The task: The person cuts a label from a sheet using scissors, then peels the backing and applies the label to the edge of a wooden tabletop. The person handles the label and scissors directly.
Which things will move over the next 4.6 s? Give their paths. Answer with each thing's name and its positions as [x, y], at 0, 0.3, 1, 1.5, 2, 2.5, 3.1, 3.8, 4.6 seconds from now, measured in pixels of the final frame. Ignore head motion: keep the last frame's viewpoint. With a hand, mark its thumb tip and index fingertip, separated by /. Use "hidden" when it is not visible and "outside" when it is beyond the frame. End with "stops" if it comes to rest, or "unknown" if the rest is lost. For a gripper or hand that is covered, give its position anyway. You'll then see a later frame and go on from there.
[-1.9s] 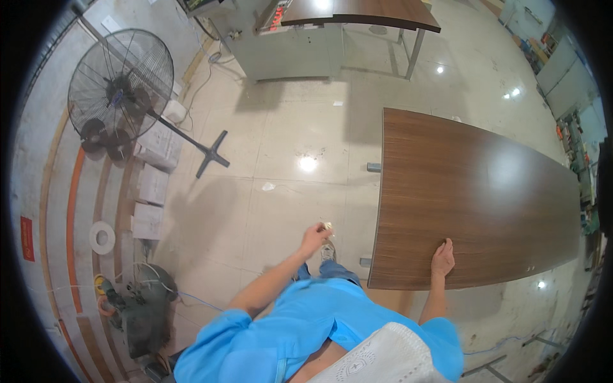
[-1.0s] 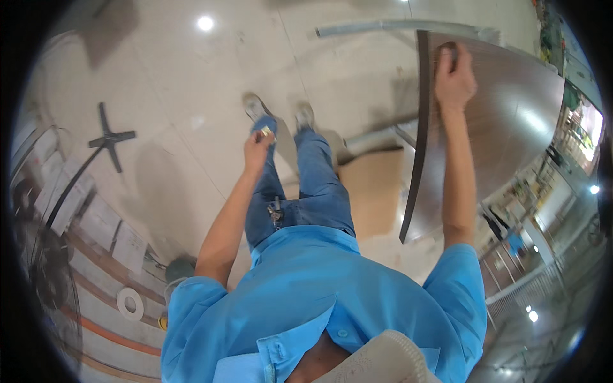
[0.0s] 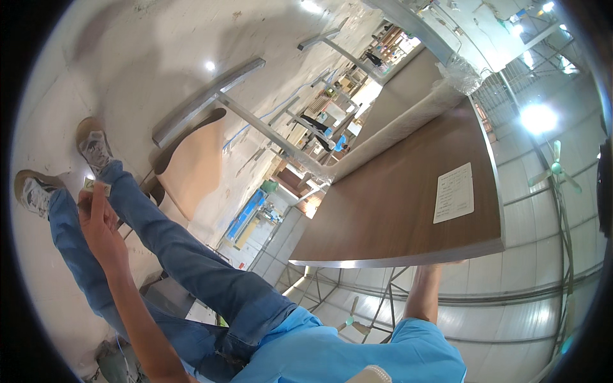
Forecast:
small gold label: [96, 188] [97, 187] [85, 195] [96, 193] [138, 237] [388, 332] [412, 336] [454, 346] [491, 344]
grey metal blade: hidden hidden hidden hidden [121, 260] [384, 357] [426, 340] [465, 345] [501, 344]
left hand: [96, 186]/[97, 197] [94, 189]/[96, 196] [84, 202]/[89, 196] [96, 197]/[96, 188] [134, 237]/[140, 251] [391, 334]/[386, 337] [411, 334]/[408, 338] [453, 344]/[449, 349] [489, 347]/[488, 351]
right hand: [443, 252]/[475, 227] [442, 250]/[473, 223] [442, 247]/[471, 220] [444, 236]/[471, 210] [450, 193]/[460, 174] [400, 307]/[403, 299] [394, 341]/[392, 338] [439, 355]/[441, 352] [477, 353]/[477, 351]

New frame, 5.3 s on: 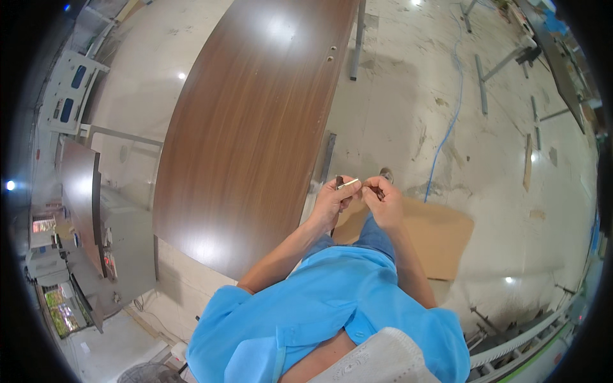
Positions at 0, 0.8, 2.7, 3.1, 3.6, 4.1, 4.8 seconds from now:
small gold label: [349, 184] [456, 49] outside outside outside outside outside
grey metal blade: [339, 182] [446, 46] hidden outside outside outside outside
left hand: [358, 183]/[356, 188] [452, 45]/[453, 53] unknown
right hand: [365, 189]/[364, 187] [460, 50]/[456, 49] outside outside outside outside outside

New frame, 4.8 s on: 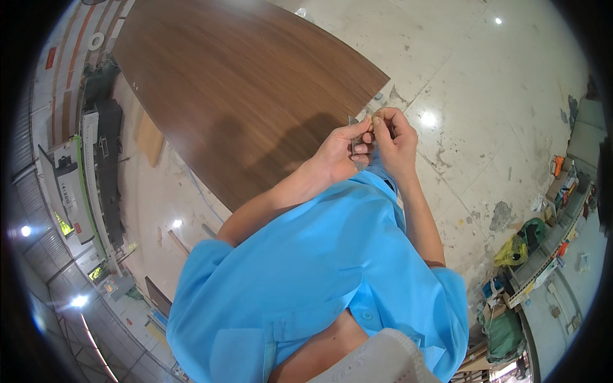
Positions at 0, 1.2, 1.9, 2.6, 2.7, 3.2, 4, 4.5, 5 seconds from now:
small gold label: [372, 121] [365, 136] [365, 143] [367, 147] [367, 148] [369, 149] stops
grey metal blade: [352, 123] [345, 131] [344, 137] [350, 142] stops
left hand: [366, 117]/[366, 130] [360, 126]/[360, 138] [360, 133]/[360, 143] [363, 138]/[361, 152] [364, 138]/[362, 153] [365, 140]/[362, 153] stops
right hand: [377, 120]/[375, 119] [371, 135]/[371, 132] [371, 141]/[370, 139] [373, 146]/[372, 144] [374, 146]/[372, 144] [375, 149]/[374, 147] [376, 150]/[374, 148] stops

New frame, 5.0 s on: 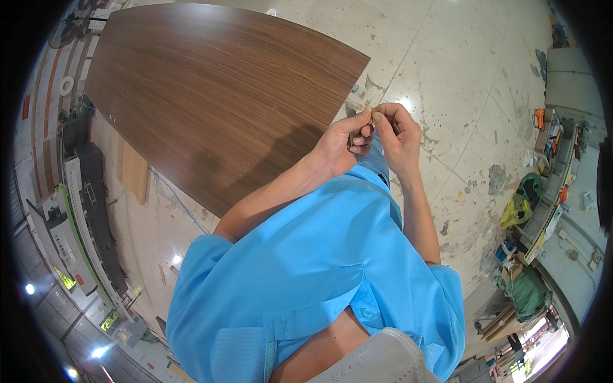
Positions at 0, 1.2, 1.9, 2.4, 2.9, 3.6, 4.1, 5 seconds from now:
small gold label: [372, 115] [357, 127] [366, 108] [362, 109] stops
grey metal blade: [351, 113] [349, 117] [339, 109] [344, 114] [344, 115] [345, 116] [349, 115] [350, 116]
left hand: [366, 107]/[366, 121] [370, 135]/[366, 128] [359, 108]/[360, 110] [364, 109]/[364, 120] [366, 112]/[367, 120] stops
right hand: [378, 114]/[376, 114] [375, 125]/[373, 126] [380, 118]/[379, 120] stops

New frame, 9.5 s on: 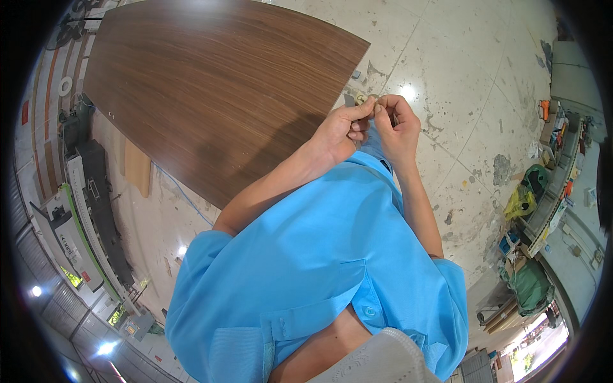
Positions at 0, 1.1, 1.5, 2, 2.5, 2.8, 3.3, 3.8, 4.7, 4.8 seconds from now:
small gold label: [364, 100] [362, 96] [362, 96] [363, 95] [364, 92] [364, 95] [361, 92] [358, 90] [342, 74] [341, 71]
grey metal blade: [350, 101] [347, 97] [347, 98] [347, 97] [339, 97] [341, 97] [340, 96] [339, 93] [329, 82] [328, 81]
left hand: [370, 98]/[370, 107] [370, 96]/[368, 101] [369, 96]/[368, 101] [370, 97]/[367, 101] [365, 101]/[362, 97] [365, 100]/[361, 103] [364, 97]/[363, 103] [359, 92]/[362, 99] [353, 76]/[351, 80] [350, 73]/[349, 78]
right hand: [378, 106]/[376, 106] [380, 104]/[376, 105] [380, 104]/[376, 105] [380, 105]/[377, 105] [378, 105]/[377, 105] [377, 105]/[374, 104] [376, 102]/[373, 101] [371, 95]/[369, 94] [361, 72]/[360, 73] [358, 68]/[358, 69]

